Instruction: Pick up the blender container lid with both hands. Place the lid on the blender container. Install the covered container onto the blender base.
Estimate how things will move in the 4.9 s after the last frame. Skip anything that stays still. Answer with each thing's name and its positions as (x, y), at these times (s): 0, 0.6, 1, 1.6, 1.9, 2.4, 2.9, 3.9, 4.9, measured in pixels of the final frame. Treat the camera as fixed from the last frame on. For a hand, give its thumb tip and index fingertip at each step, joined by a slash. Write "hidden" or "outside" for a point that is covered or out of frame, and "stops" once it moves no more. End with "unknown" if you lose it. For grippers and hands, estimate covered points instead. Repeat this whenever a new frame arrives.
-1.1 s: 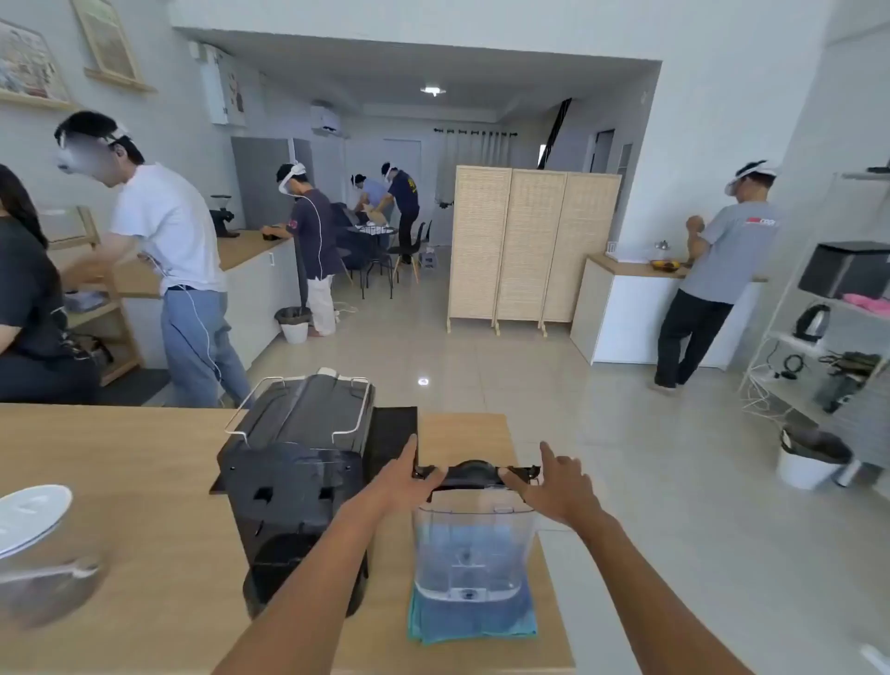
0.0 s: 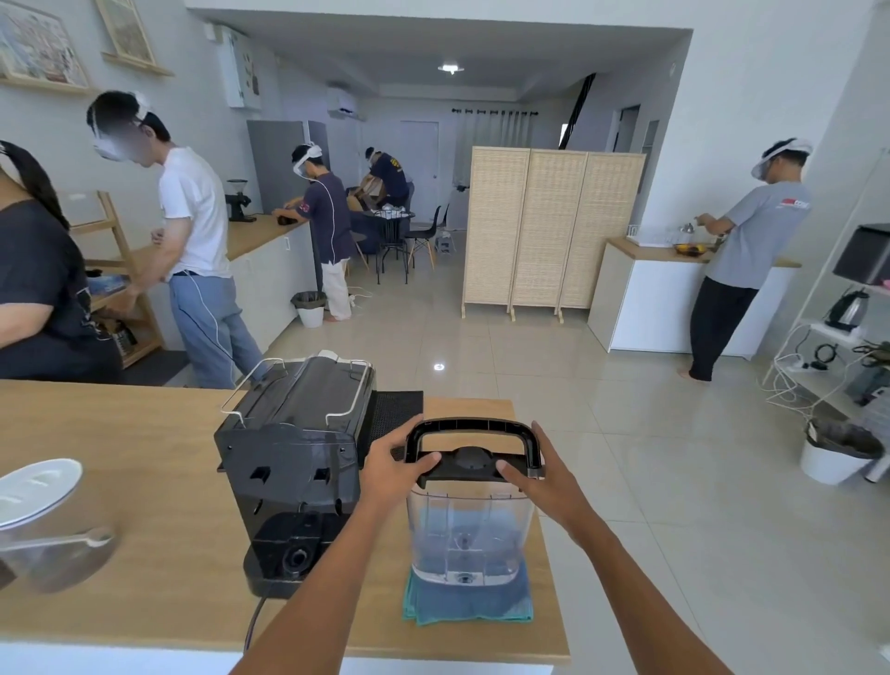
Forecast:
black container lid: (473, 454) (470, 454) (470, 452) (472, 473) (472, 474) (439, 479) (293, 462) (258, 438) (267, 454)
clear plastic container: (470, 532) (470, 532) (470, 532) (469, 539) (468, 540) (444, 553) (303, 538) (264, 508) (268, 523)
left hand: (438, 459)/(422, 418) (427, 424)/(423, 424) (425, 425)/(419, 420) (455, 488)/(413, 431) (459, 512)/(416, 433) (422, 515)/(390, 447) (263, 505)/(221, 427) (226, 468)/(199, 401) (234, 478)/(210, 416)
right hand: (496, 461)/(526, 419) (511, 427)/(528, 419) (508, 425)/(528, 416) (489, 490)/(520, 437) (486, 513)/(519, 438) (458, 523)/(492, 442) (307, 515)/(365, 421) (261, 472)/(340, 401) (274, 487)/(354, 421)

